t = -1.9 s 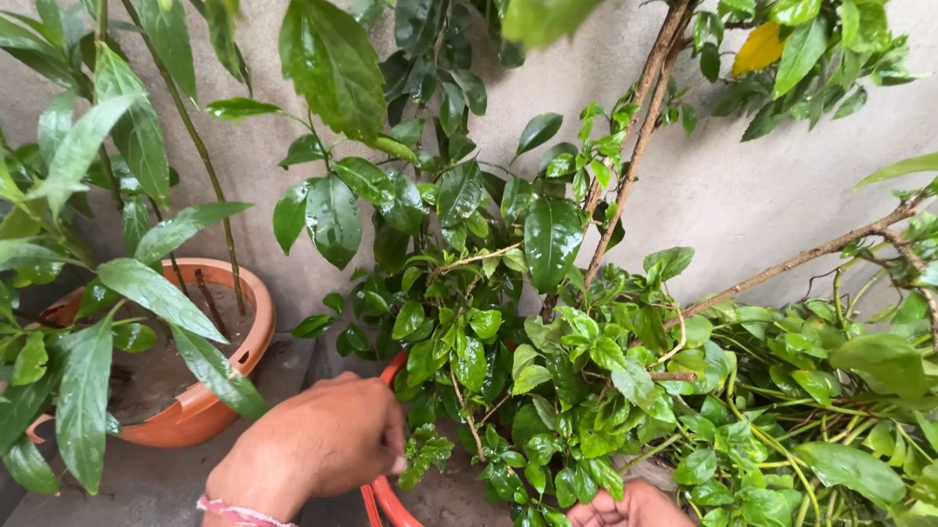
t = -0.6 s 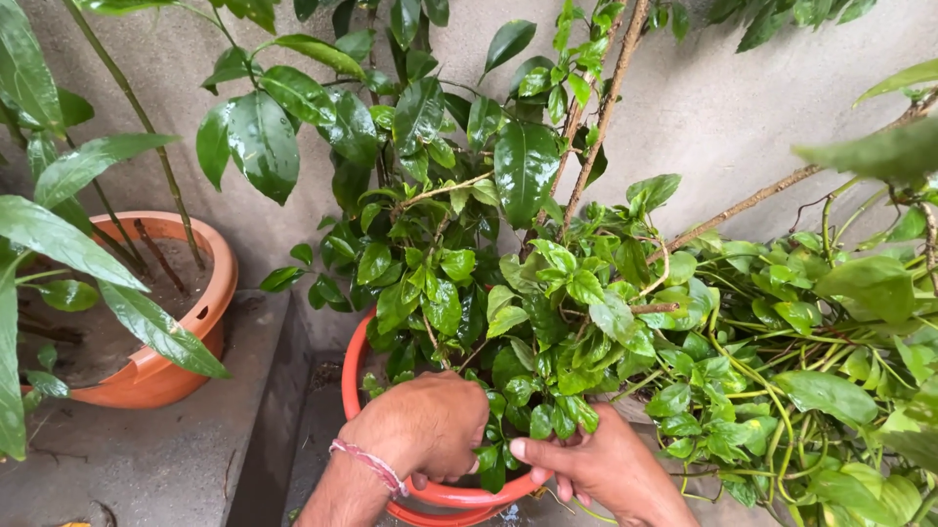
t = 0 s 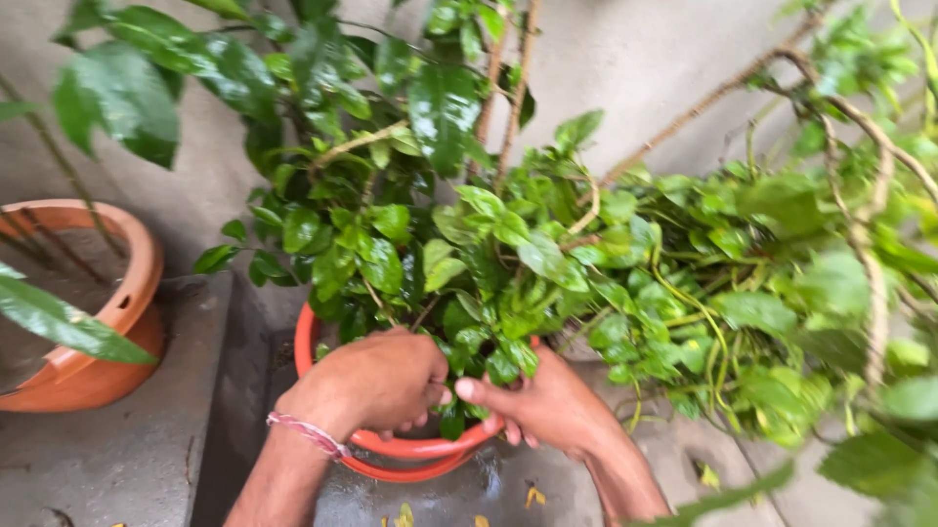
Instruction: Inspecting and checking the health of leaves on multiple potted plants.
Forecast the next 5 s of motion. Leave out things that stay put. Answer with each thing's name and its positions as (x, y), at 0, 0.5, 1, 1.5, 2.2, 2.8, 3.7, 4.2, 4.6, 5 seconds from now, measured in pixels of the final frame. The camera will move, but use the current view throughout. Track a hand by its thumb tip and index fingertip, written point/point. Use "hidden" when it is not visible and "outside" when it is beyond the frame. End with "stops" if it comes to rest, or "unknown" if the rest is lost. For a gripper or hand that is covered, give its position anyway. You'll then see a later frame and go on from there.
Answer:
glossy dark leafy shoot: (472, 373) (498, 387) (489, 383) (493, 367) (492, 364) (483, 353) (473, 343) (432, 373) stops
left hand: (435, 391)/(419, 409) (464, 408)/(455, 401) (444, 388)/(434, 392) (468, 385)/(439, 388) (425, 370)/(446, 358) (433, 372)/(428, 369) (411, 352)/(413, 351) (279, 376)/(275, 380) (330, 352)/(307, 356) (293, 360)/(313, 322)
right hand: (463, 390)/(485, 377) (477, 401)/(483, 388) (477, 394)/(491, 366) (471, 390)/(488, 362) (480, 393)/(479, 376) (475, 381)/(488, 378) (473, 371)/(480, 364) (460, 444)/(442, 413) (345, 397)/(356, 374) (329, 367)/(330, 368)

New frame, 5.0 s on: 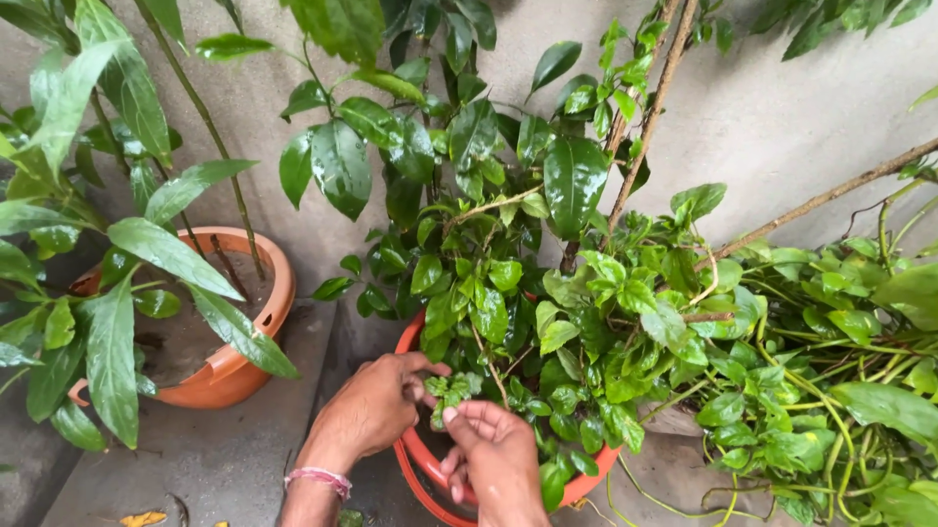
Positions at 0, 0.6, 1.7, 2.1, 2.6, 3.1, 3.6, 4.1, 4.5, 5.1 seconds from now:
small crinkled leaf sprig: (453, 392) (435, 392) (421, 373) (420, 373) (419, 369) (423, 377) (405, 344) (419, 379) (421, 390) (429, 386)
left hand: (422, 405)/(438, 371) (425, 402)/(426, 378) (426, 380)/(419, 371) (426, 382)/(419, 367) (424, 378)/(416, 361) (418, 396)/(413, 376) (402, 359)/(394, 342) (404, 393)/(406, 369) (405, 411)/(412, 382) (384, 399)/(406, 380)
right hand: (448, 416)/(446, 417) (441, 419)/(442, 417) (439, 424)/(441, 419) (439, 425)/(442, 422) (420, 434)/(420, 431) (424, 515)/(411, 509) (431, 482)/(430, 473) (440, 438)/(445, 394) (425, 447)/(450, 392) (419, 455)/(449, 395)

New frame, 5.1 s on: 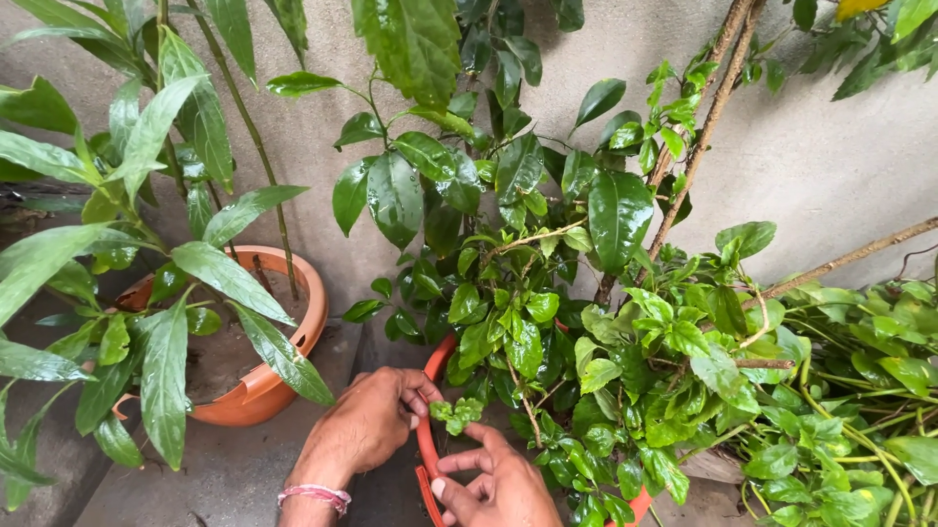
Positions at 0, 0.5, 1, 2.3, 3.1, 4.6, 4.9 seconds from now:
small crinkled leaf sprig: (456, 413) (449, 414) (445, 404) (458, 393) (431, 412) hidden hidden
left hand: (410, 424)/(433, 405) (440, 404)/(445, 397) (435, 410)/(431, 391) (440, 419)/(440, 409) (435, 432)/(427, 393) (451, 463)/(488, 429) (458, 463)/(498, 417)
right hand: (443, 484)/(473, 423) (438, 497)/(462, 429) (451, 466)/(453, 436) (463, 405)/(470, 396) unknown

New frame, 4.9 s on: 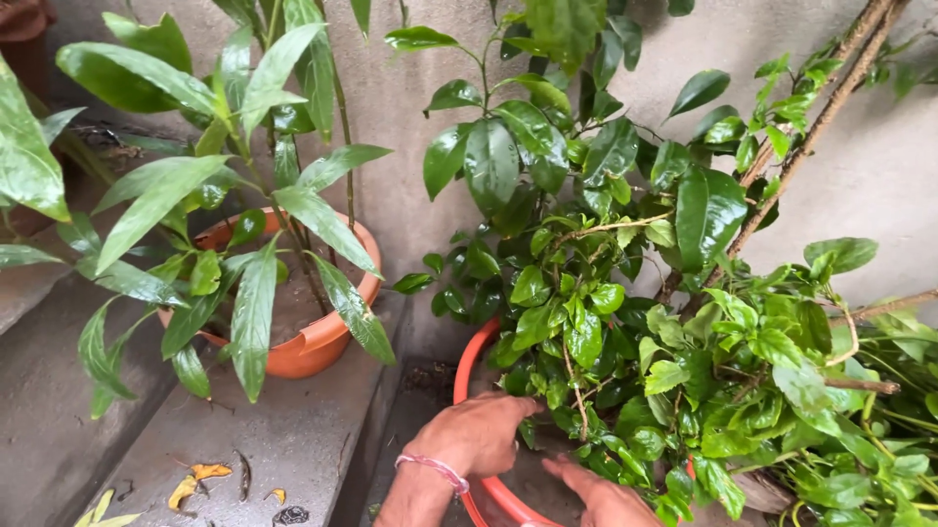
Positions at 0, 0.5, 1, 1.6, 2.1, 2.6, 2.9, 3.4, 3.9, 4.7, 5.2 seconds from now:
left hand: (494, 446)/(536, 407) (498, 429)/(525, 386) (500, 431)/(516, 422) (500, 426)/(506, 425) (499, 428)/(503, 428) (503, 440)/(523, 421) (495, 459)/(533, 455) (444, 512)/(448, 469) (473, 515)/(470, 484) outside/(596, 504) outside/(569, 507)
right hand: (595, 518)/(554, 462) (541, 518)/(538, 459) (553, 510)/(539, 454) (589, 475)/(576, 454) (600, 474)/(586, 453) (596, 484)/(583, 464) outside outside outside (688, 499)/(675, 503) (735, 492)/(708, 463)

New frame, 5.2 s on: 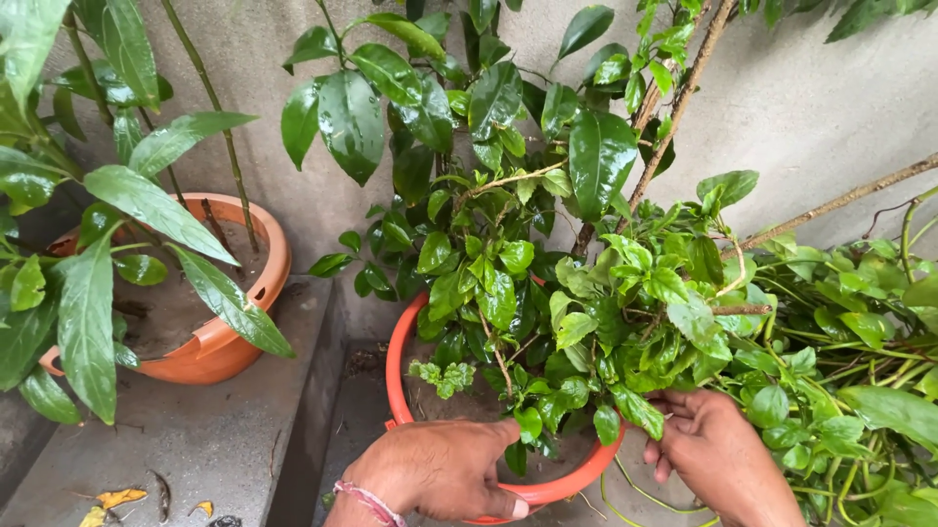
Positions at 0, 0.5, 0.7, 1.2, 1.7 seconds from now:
left hand: (521, 516)/(496, 464) (515, 508)/(494, 454) (517, 508)/(498, 451) (508, 486)/(495, 472) (415, 347)/(406, 348)
right hand: (653, 424)/(630, 401) (690, 376)/(664, 382) (707, 357)/(654, 364) (687, 354)/(652, 368) (664, 371)/(658, 345)

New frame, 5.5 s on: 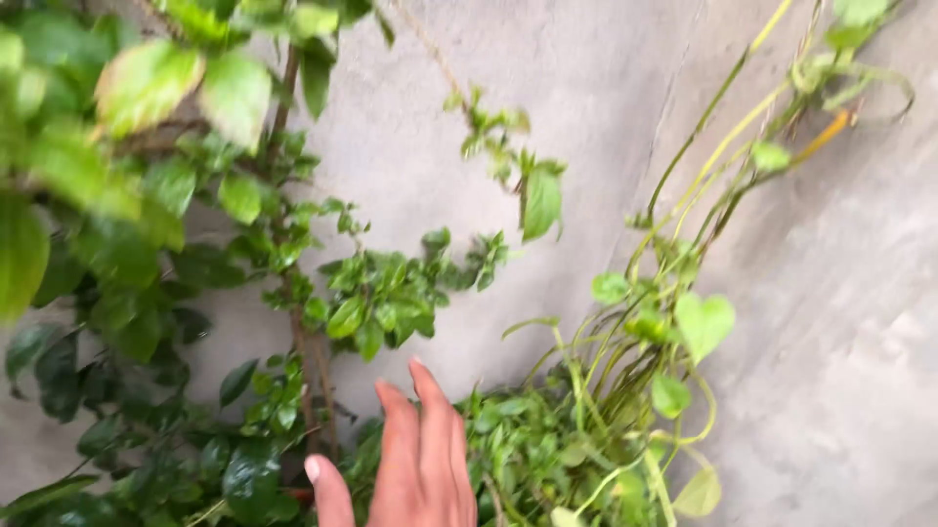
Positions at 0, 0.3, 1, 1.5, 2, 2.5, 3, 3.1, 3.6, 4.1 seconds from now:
left hand: (306, 437)/(400, 369) outside/(372, 477) (373, 520)/(426, 516) (398, 521)/(396, 510) outside outside/(522, 477) (540, 497)/(510, 460) (532, 498)/(509, 456) (511, 471)/(491, 427) (486, 482)/(485, 426)

